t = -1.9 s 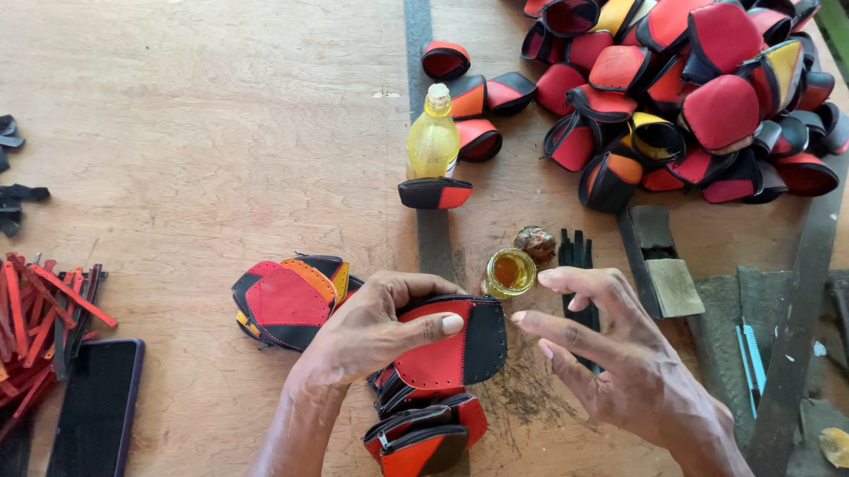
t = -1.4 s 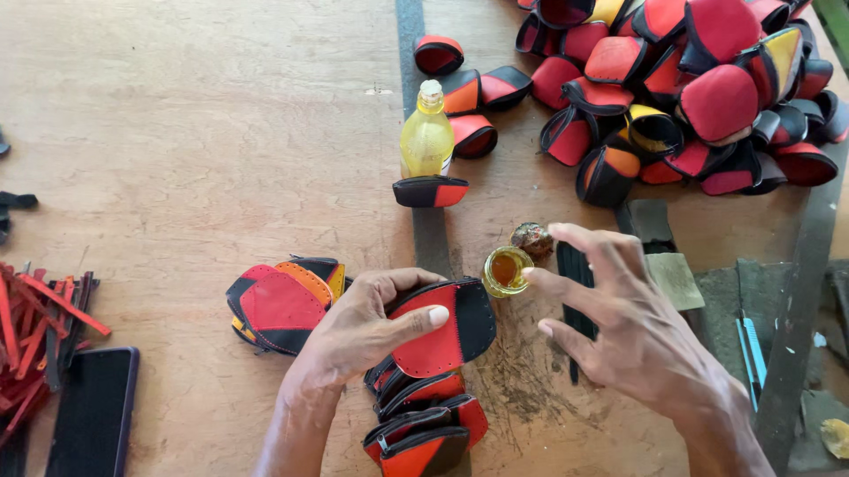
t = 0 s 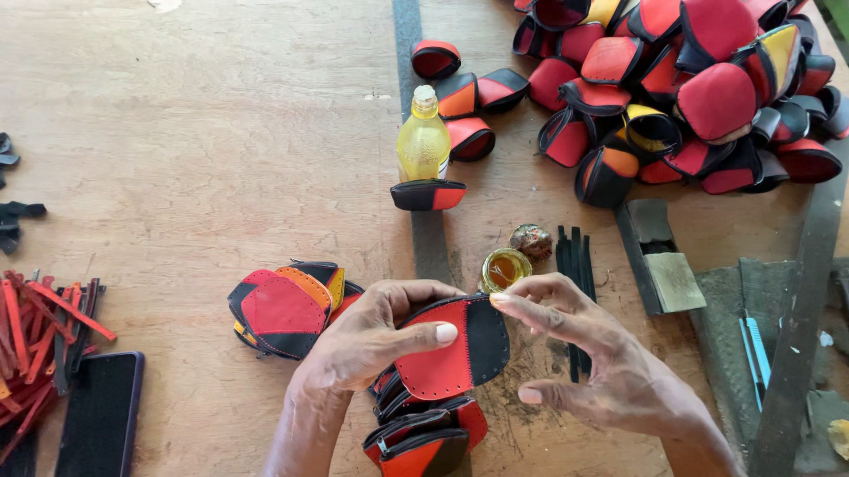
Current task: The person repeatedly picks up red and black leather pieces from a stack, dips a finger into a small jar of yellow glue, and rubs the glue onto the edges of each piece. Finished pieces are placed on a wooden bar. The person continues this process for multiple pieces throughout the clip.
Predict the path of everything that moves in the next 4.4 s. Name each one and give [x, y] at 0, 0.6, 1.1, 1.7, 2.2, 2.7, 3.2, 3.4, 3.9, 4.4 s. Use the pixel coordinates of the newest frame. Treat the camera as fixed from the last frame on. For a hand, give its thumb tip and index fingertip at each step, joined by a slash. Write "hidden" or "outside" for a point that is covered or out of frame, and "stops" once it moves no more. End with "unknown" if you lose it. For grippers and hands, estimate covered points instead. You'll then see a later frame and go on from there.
orange-red and black leather pouch: [451, 346] [446, 337] [448, 336] [450, 327] [446, 314] [452, 316] [452, 313] [457, 317] [447, 296] [437, 275]
left hand: [454, 334]/[467, 309] [448, 324]/[461, 295] [449, 327]/[454, 291] [444, 321]/[441, 278] [439, 307]/[436, 265] [443, 309]/[446, 267] [442, 307]/[446, 265] [449, 309]/[451, 265] [437, 292]/[438, 255] [432, 280]/[434, 245]
right hand: [519, 408]/[496, 301] [553, 442]/[509, 372] [522, 407]/[499, 299] [518, 400]/[497, 302] [520, 410]/[493, 353] [521, 362]/[496, 304] [541, 395]/[508, 380] [536, 357]/[506, 303] [548, 355]/[502, 303] [547, 361]/[491, 312]

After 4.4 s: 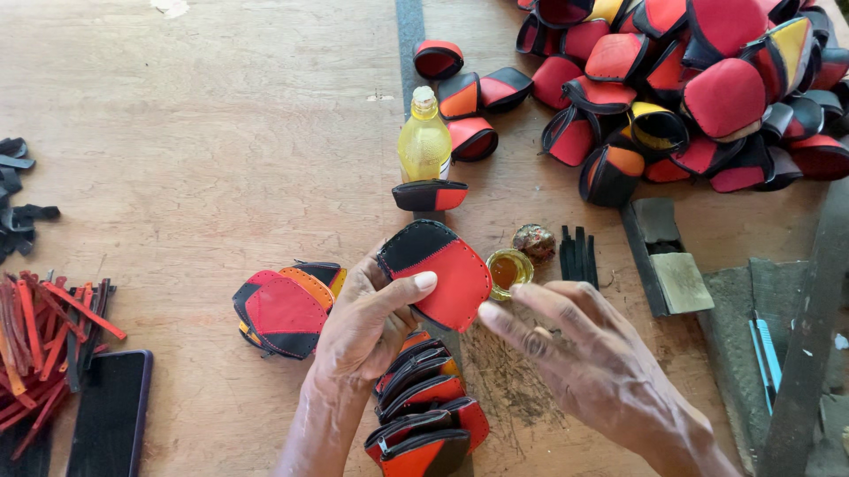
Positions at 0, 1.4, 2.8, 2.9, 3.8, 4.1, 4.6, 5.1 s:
orange-red and black leather pouch: [435, 273] [430, 262] [427, 259] [427, 258] [432, 199] [434, 194] stops
left hand: [429, 278]/[432, 243] [425, 268]/[427, 242] [418, 262]/[421, 236] [419, 261]/[420, 236] [438, 202]/[441, 188] [438, 199]/[443, 181] stops
right hand: [545, 360]/[488, 310] [533, 328]/[521, 282] [497, 374]/[468, 307] [495, 379]/[462, 331] [515, 301]/[508, 263] [517, 301]/[509, 264] stops

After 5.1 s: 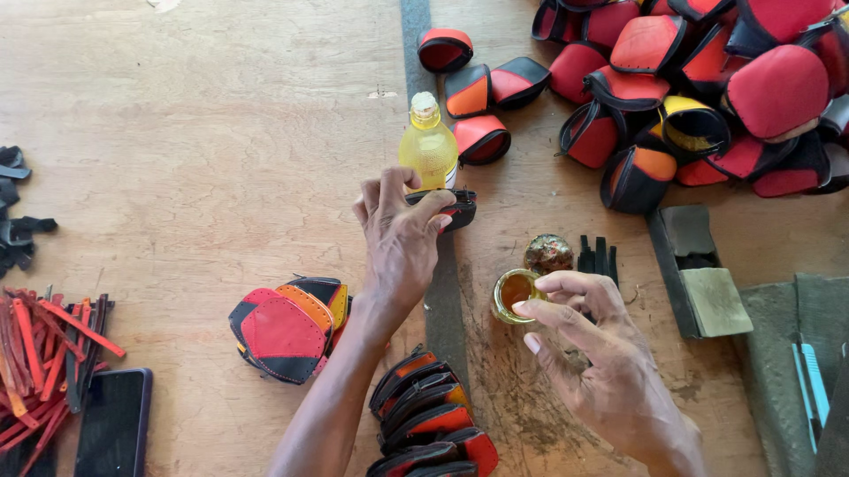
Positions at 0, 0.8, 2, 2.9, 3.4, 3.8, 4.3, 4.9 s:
crimson and navy leather pouch: [279, 333] [279, 333] [301, 332] [392, 322] [409, 291] [438, 344] [459, 416] [454, 424]
left hand: [447, 224]/[453, 201] [422, 241]/[436, 215] [369, 300]/[316, 262] [407, 314]/[377, 300] [401, 303]/[396, 262] [436, 347]/[435, 303] [464, 413]/[481, 370] [459, 413]/[477, 370]
right hand: [530, 344]/[522, 308] [516, 355]/[510, 311] [488, 360]/[478, 314] [525, 347]/[517, 300] [549, 350]/[537, 299] [558, 364]/[555, 328] outside/[503, 360] outside/[489, 377]

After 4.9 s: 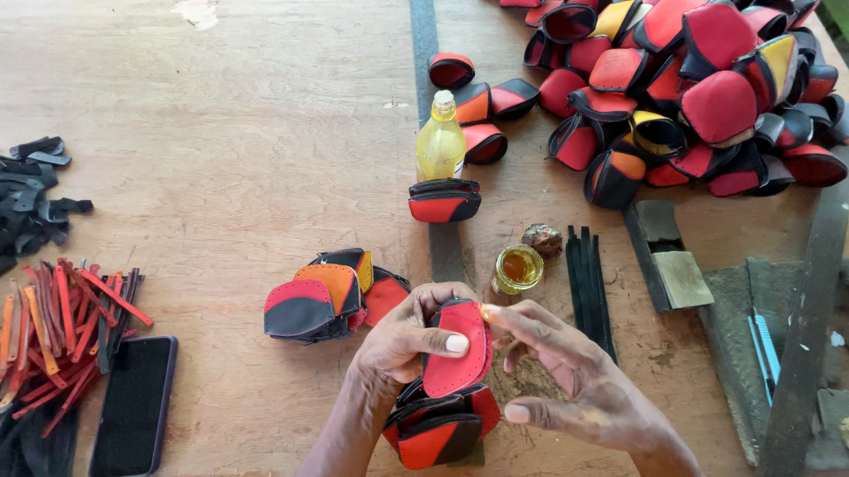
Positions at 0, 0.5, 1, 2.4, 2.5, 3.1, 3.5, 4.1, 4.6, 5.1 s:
crimson and navy leather pouch: [458, 347] [450, 341] [452, 337] [433, 333] [408, 322] [436, 301] [461, 295] [461, 298] [467, 313] [460, 300]
left hand: [461, 343]/[475, 313] [453, 337]/[465, 310] [458, 335]/[467, 307] [424, 324]/[452, 304] [400, 306]/[426, 302] [429, 296]/[435, 269] [454, 300]/[461, 278] [453, 302]/[467, 274] [459, 319]/[474, 290] [454, 306]/[466, 274]
right hand: [508, 416]/[487, 311] [499, 396]/[480, 341] [511, 378]/[482, 361] [494, 374]/[485, 306] [501, 368]/[531, 247] [501, 342]/[535, 222] [541, 313]/[528, 254] [548, 308]/[541, 260] [551, 390]/[500, 277] [497, 382]/[489, 296]

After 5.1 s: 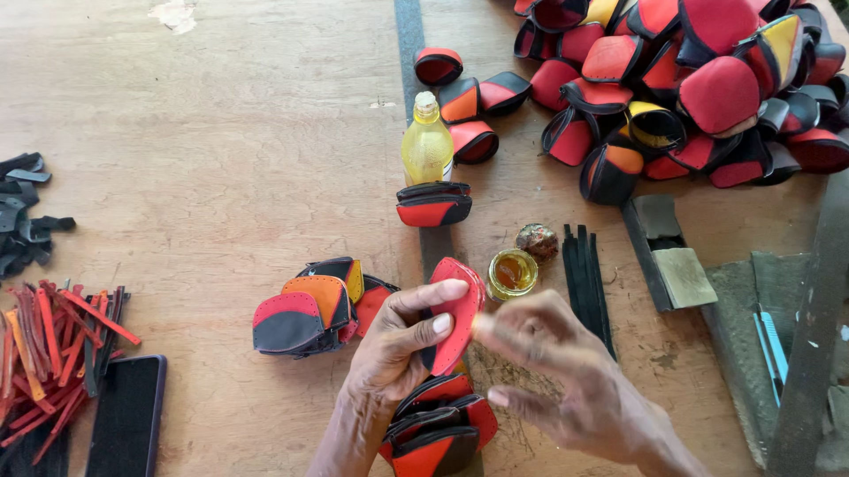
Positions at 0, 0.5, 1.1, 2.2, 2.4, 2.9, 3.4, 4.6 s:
crimson and navy leather pouch: [451, 315] [453, 305] [453, 308] [457, 356] [455, 315] [450, 284] [459, 283] [443, 294]
left hand: [445, 323]/[456, 288] [447, 322]/[457, 268] [446, 321]/[457, 277] [441, 376]/[462, 342] [447, 329]/[459, 290] [441, 308]/[427, 255] [454, 301]/[461, 266] [442, 299]/[451, 281]
right hand: [490, 404]/[478, 317] [495, 360]/[491, 290] [511, 341]/[485, 298] [497, 377]/[475, 296] [497, 375]/[483, 294] [547, 333]/[540, 276] [536, 309]/[512, 272] [482, 392]/[482, 291]

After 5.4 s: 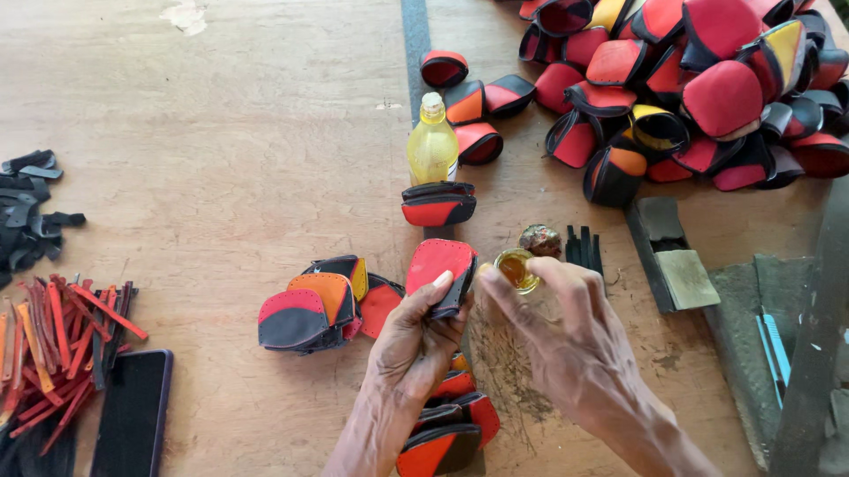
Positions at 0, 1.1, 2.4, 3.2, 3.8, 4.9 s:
crimson and navy leather pouch: [440, 278] [451, 286] [442, 351] [440, 354] [447, 353] [453, 327]
left hand: [437, 284]/[442, 274] [445, 292]/[452, 282] [450, 341]/[468, 326] [448, 341]/[468, 324] [450, 341]/[475, 323] [447, 321]/[463, 289]
right hand: [540, 342]/[488, 280] [527, 328]/[488, 282] [530, 353]/[503, 305] [536, 360]/[497, 345] [562, 358]/[496, 315] [545, 346]/[505, 297]

